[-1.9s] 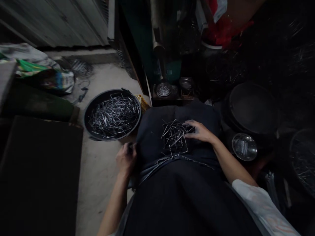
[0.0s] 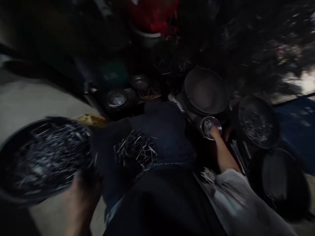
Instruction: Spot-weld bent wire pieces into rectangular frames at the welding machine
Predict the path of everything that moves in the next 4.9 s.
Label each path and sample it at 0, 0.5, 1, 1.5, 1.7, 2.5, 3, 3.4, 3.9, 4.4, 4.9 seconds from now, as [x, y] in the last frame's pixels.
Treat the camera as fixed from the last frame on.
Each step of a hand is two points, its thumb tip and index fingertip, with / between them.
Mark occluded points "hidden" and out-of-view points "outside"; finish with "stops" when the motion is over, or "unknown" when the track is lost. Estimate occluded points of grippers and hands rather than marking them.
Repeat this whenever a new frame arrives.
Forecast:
bunch of short straight wires: hidden hidden hidden hidden [190, 114] [124, 131] [123, 125] [117, 124] [110, 117] [108, 113] [105, 91]
U-shaped wire piece: hidden [94, 155] [116, 142] [113, 131] [120, 127] [101, 124] [99, 118] [94, 116] [81, 109] [82, 109] [68, 91]
left hand: [100, 170]/[94, 173] [91, 164]/[91, 165] [115, 152]/[115, 148] [119, 139]/[116, 135] [118, 134]/[119, 130] [101, 132]/[105, 126] [99, 128]/[102, 122] [93, 125]/[98, 120] [80, 118]/[88, 113] [80, 116]/[86, 111] [67, 94]/[71, 92]

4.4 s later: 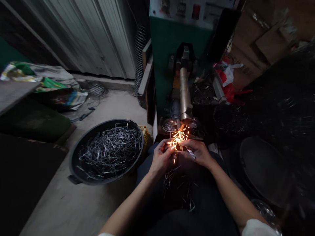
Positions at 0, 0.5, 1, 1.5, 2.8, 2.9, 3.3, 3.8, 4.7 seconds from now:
bunch of short straight wires: [190, 153] [194, 135] [193, 132] [207, 154] [209, 161] [200, 166] [193, 162] [194, 160] [192, 159]
U-shaped wire piece: [176, 140] [174, 126] [175, 123] hidden hidden hidden hidden hidden hidden
U-shaped wire piece: hidden hidden hidden hidden [147, 162] [164, 159] [178, 147] [179, 146] [176, 144]
left hand: [175, 146]/[173, 140] [176, 129]/[172, 125] [176, 125]/[173, 123] [122, 150]/[111, 144] [149, 158]/[146, 159] [162, 156]/[158, 157] [178, 155]/[175, 155] [179, 154]/[175, 155] [175, 151]/[172, 153]
right hand: [182, 154]/[180, 145] [184, 135]/[185, 135] [184, 131]/[184, 131] [200, 158]/[202, 154] [199, 161]/[198, 159] [190, 169]/[189, 159] [184, 162]/[181, 153] [185, 161]/[182, 153] [182, 158]/[179, 150]

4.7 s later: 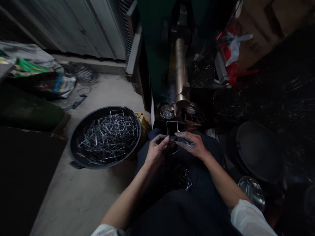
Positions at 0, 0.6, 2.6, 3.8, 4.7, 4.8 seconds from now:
bunch of short straight wires: [188, 144] [188, 142] [209, 141] [204, 147] hidden hidden
U-shaped wire piece: hidden hidden hidden [160, 140] [172, 136] [173, 135]
right hand: [178, 144]/[175, 136] [178, 142]/[175, 133] [201, 141]/[205, 139] [197, 145]/[196, 144] [178, 149]/[174, 141] [180, 148]/[177, 139]

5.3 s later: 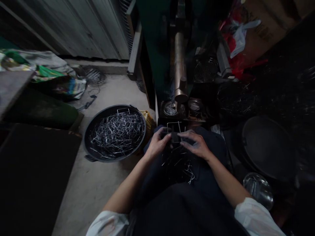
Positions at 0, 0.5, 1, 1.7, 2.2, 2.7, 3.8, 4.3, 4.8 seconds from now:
U-shaped wire piece: [174, 130] [174, 130] [174, 130] [174, 127] [173, 123] [173, 122] [171, 107] [170, 103] hidden
left hand: [173, 134]/[172, 131] [174, 133]/[172, 129] [175, 133]/[173, 130] [174, 131]/[173, 127] [173, 126]/[172, 122] [172, 125]/[172, 122] [171, 107]/[170, 104] [170, 104]/[169, 103] unknown
right hand: [180, 143]/[178, 135] [180, 143]/[177, 135] [180, 144]/[177, 136] [180, 142]/[177, 134] [179, 138]/[176, 130] [179, 137]/[175, 129] [182, 115]/[182, 115] [182, 112]/[182, 112] [201, 137]/[202, 136]

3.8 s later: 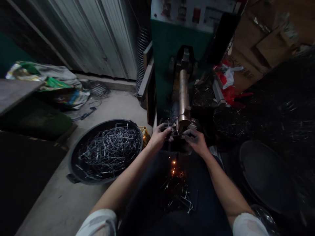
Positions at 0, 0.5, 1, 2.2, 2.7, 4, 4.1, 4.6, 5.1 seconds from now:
U-shaped wire piece: hidden hidden hidden [175, 154] [175, 153] [175, 144] [175, 143] [175, 141] [172, 125]
right hand: [183, 135]/[183, 135] [184, 133]/[183, 132] [201, 159]/[201, 157] [179, 170]/[176, 157] [179, 168]/[177, 155] [179, 158]/[177, 146] [179, 157]/[177, 145] [178, 154]/[177, 142] [183, 132]/[183, 133]

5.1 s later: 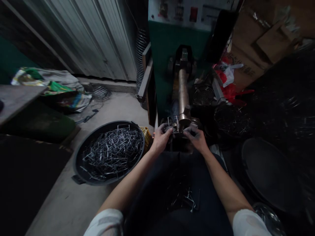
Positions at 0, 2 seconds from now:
left hand: [175, 128]/[173, 126] [176, 194]/[178, 196]
right hand: [184, 132]/[184, 133] [256, 216]/[259, 218]

